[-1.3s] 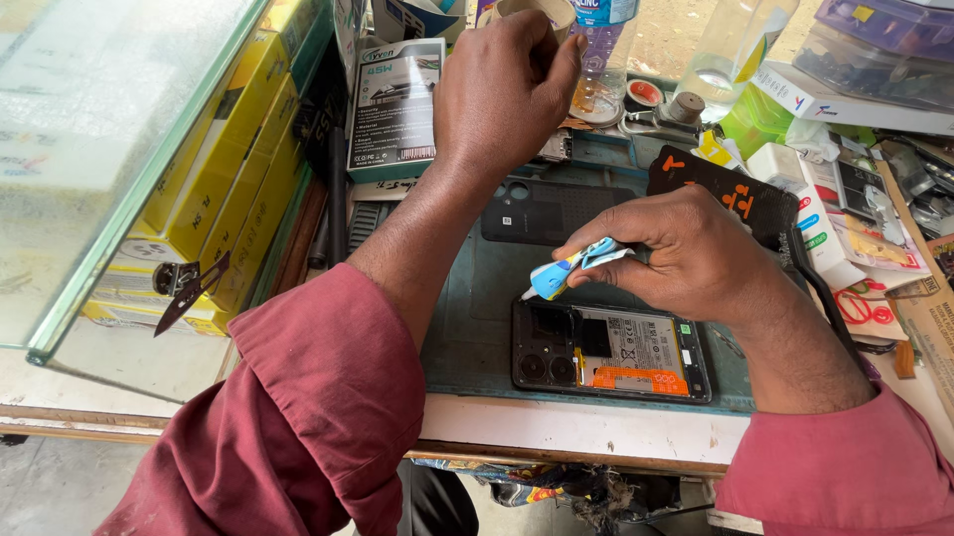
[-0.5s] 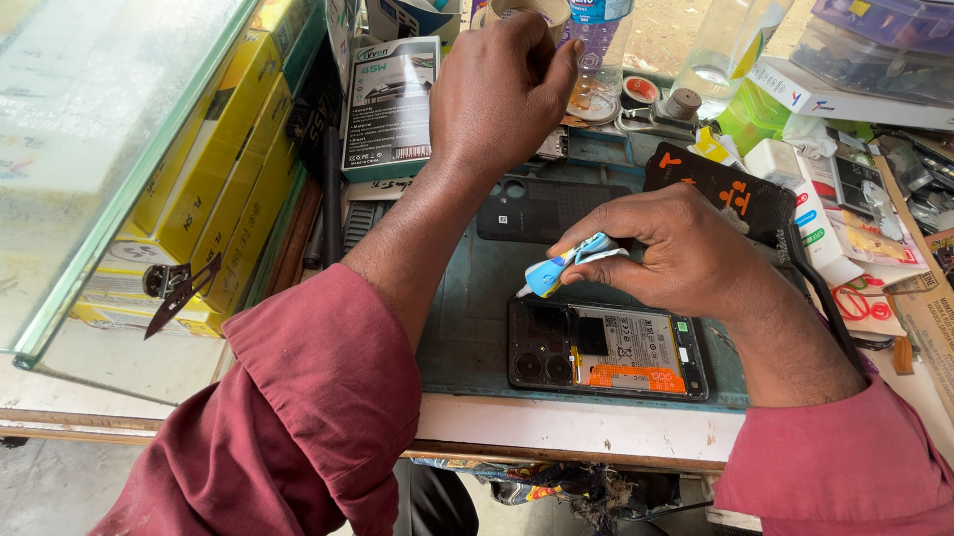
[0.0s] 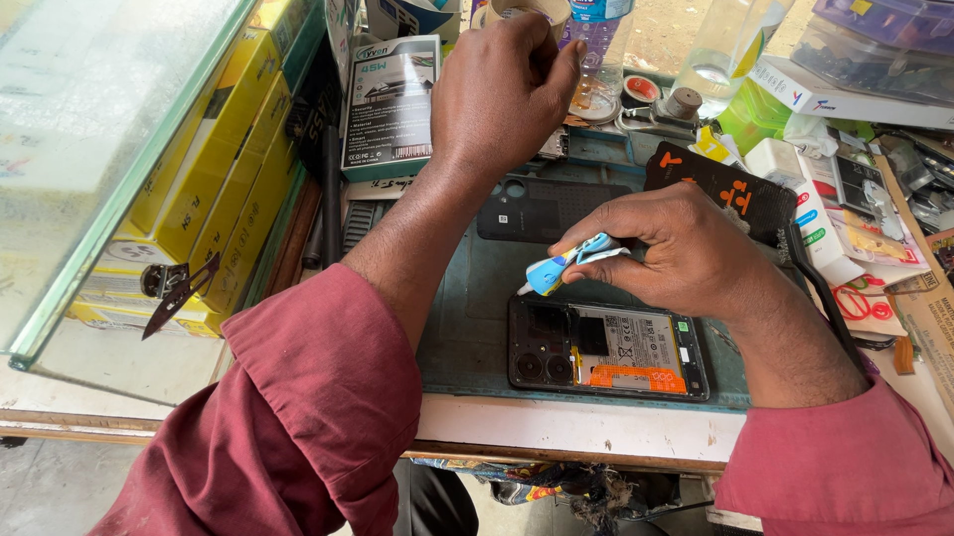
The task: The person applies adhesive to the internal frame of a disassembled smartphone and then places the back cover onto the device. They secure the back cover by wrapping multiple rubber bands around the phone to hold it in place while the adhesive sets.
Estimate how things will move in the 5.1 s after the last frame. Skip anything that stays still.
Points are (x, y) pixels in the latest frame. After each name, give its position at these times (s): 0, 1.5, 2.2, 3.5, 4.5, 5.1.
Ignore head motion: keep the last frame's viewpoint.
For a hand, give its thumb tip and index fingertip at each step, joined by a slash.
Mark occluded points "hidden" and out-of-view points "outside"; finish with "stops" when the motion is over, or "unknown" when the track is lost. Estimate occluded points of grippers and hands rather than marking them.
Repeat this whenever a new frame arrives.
blue adhesive tube: (571, 264) (573, 258) (570, 313) (559, 339) stops
right hand: (575, 274)/(560, 249) (575, 273)/(565, 247) (580, 333)/(565, 305) (577, 355)/(557, 325) (577, 354)/(554, 321) (573, 350)/(552, 317)

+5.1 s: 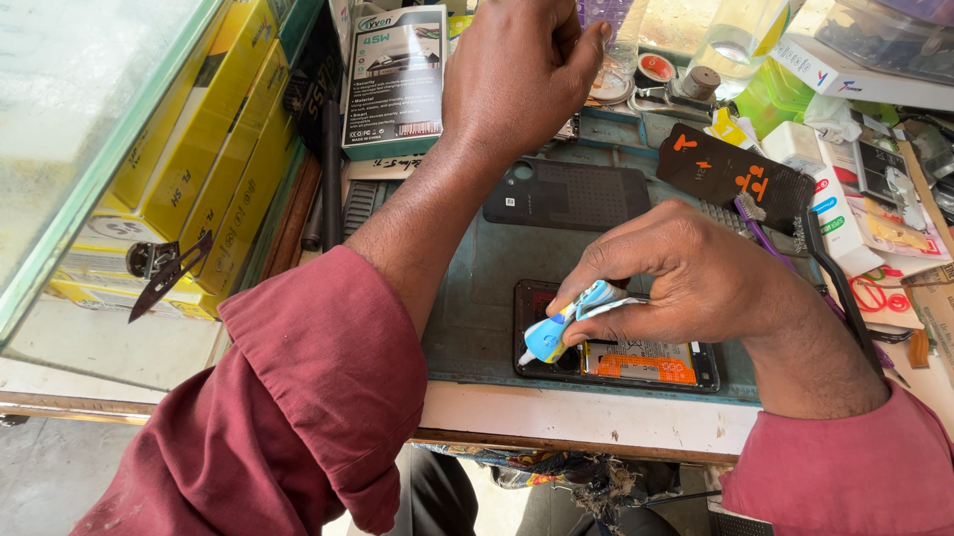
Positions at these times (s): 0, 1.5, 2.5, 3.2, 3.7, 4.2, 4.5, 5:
blue adhesive tube: (571, 320) (684, 224) (738, 231) (772, 249) (760, 253) stops
left hand: (597, 29)/(567, 59) (636, 67)/(598, 77) (577, 32)/(551, 62) (604, 105)/(566, 116) stops
right hand: (584, 339)/(563, 305) (685, 247)/(680, 216) (746, 253)/(741, 215) (779, 272)/(761, 245) (762, 277)/(749, 246) (764, 272)/(751, 241) stops

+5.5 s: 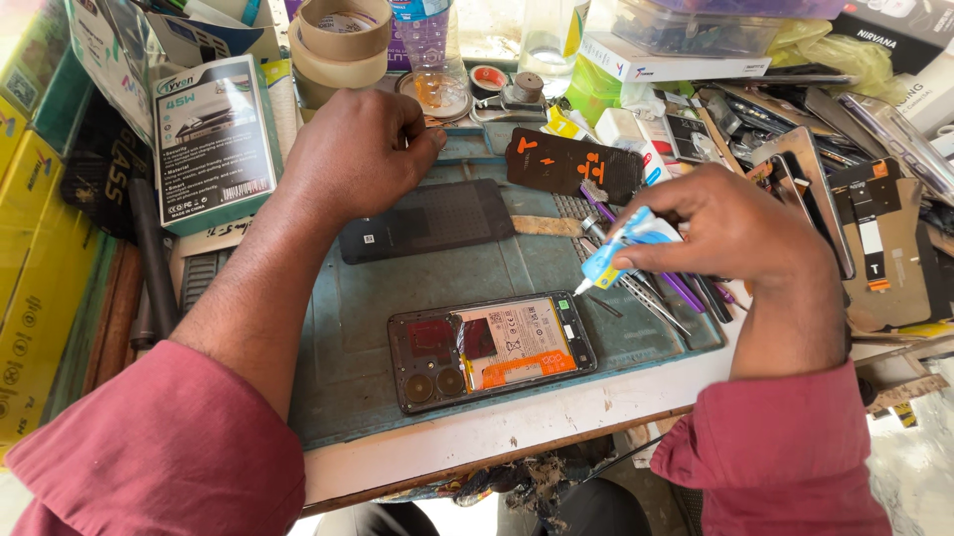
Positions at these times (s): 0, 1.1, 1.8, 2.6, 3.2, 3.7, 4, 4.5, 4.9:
blue adhesive tube: (623, 247) (653, 322) (653, 323) (656, 316) (625, 324) (560, 351) stops
right hand: (627, 269)/(614, 243) (661, 344)/(645, 312) (662, 342)/(645, 312) (667, 332)/(655, 305) (632, 343)/(620, 310) (562, 366)/(555, 335) (565, 367)/(557, 335) stops

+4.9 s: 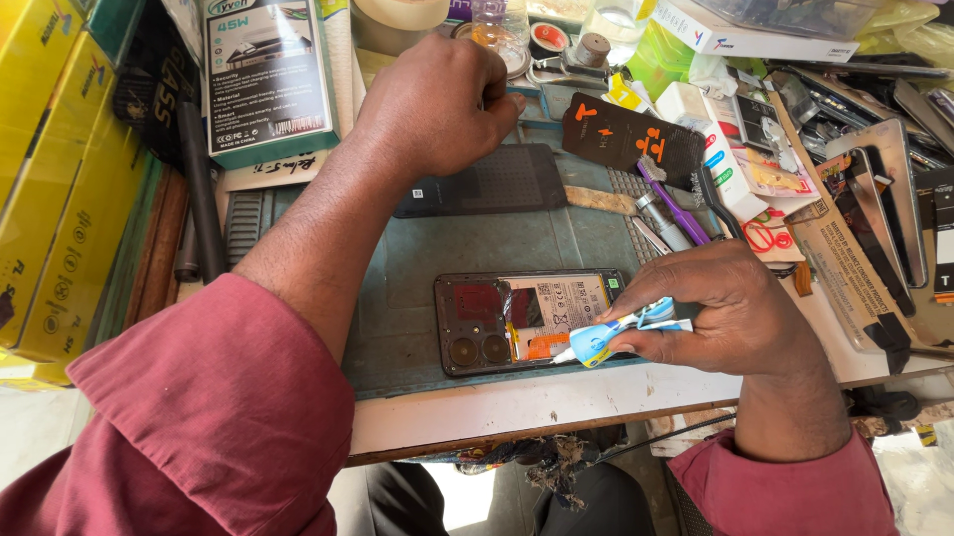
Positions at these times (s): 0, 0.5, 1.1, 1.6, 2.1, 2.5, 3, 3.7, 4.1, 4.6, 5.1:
blue adhesive tube: (620, 331) (623, 330) (623, 329) (631, 323) (630, 254) (607, 257) (604, 258) (605, 258) (602, 260) (606, 261) (610, 256)
right hand: (626, 349)/(614, 317) (632, 346)/(620, 312) (632, 344)/(620, 315) (633, 340)/(628, 304) (627, 266)/(627, 238) (599, 270)/(605, 243) stops

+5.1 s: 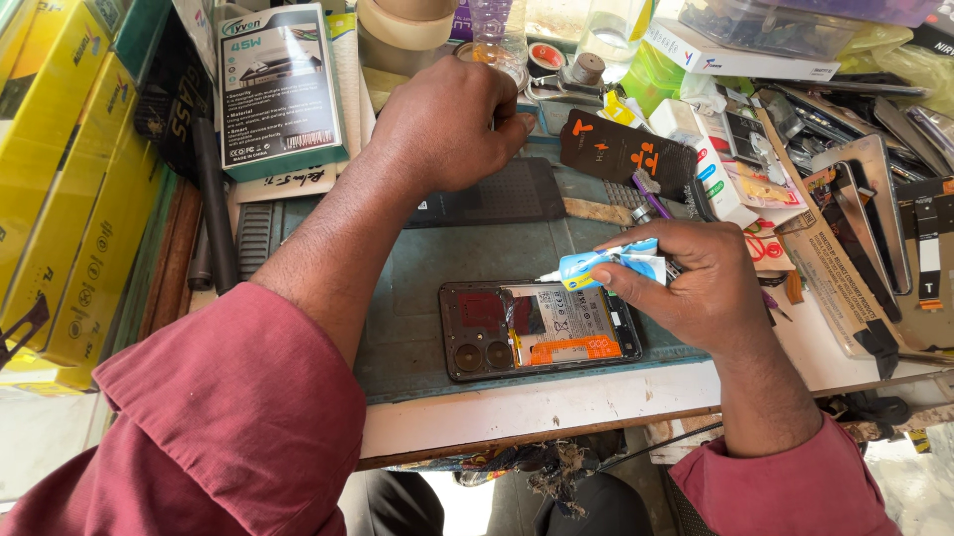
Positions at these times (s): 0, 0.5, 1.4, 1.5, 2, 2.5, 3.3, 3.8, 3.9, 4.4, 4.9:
blue adhesive tube: (608, 264) (613, 266) (747, 113) (762, 109) (744, 123) (734, 128) (730, 129) (728, 132) (715, 138) (693, 137) (685, 140)
small white tube cap: hidden hidden (567, 113) (576, 121) (599, 115) (600, 116) (601, 118) (602, 120) (609, 129) (613, 132) hidden
left hand: (522, 126)/(496, 127) (523, 127)/(499, 125) (565, 127)/(559, 112) (569, 135)/(566, 121) (596, 134)/(586, 117) (598, 139)/(585, 122) (601, 138)/(587, 128) (604, 145)/(587, 134) (607, 157)/(590, 139) (612, 131)/(584, 154) (613, 133)/(580, 158)
right hand: (602, 276)/(607, 251) (609, 277)/(612, 252) (738, 115)/(745, 101) (749, 112)/(756, 98) (720, 132)/(729, 101) (714, 136)/(721, 108) (712, 138)/(719, 107) (707, 137)/(718, 110) (692, 147)/(698, 124) (670, 151)/(687, 132) (663, 150)/(678, 125)

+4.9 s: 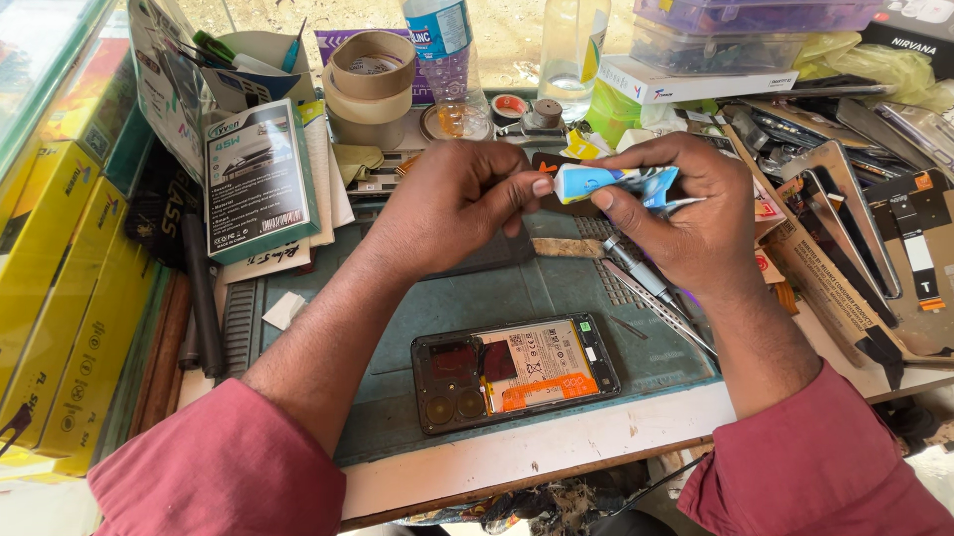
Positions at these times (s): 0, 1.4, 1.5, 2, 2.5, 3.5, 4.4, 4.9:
blue adhesive tube: (614, 185) (587, 172) (579, 168) (518, 182) stops
small white tube cap: hidden (536, 143) (530, 141) (501, 149) (501, 149) hidden hidden hidden
black phone back cover: (465, 258) (463, 241) (465, 238) (465, 242) (460, 239) (550, 194) (527, 310) (519, 364)
left hand: (548, 185)/(526, 209) (482, 261)/(474, 202) (484, 279)/(477, 209) (481, 288)/(476, 205) (478, 274)/(466, 205) (515, 207)/(529, 138) (519, 179)/(484, 172) (465, 314)/(456, 303)
right hand: (601, 193)/(612, 169) (592, 167)/(579, 145) (581, 166)/(580, 130) (573, 180)/(570, 135) (557, 234)/(556, 197) (603, 194)/(605, 163) (597, 367)/(543, 298) (595, 414)/(520, 338)

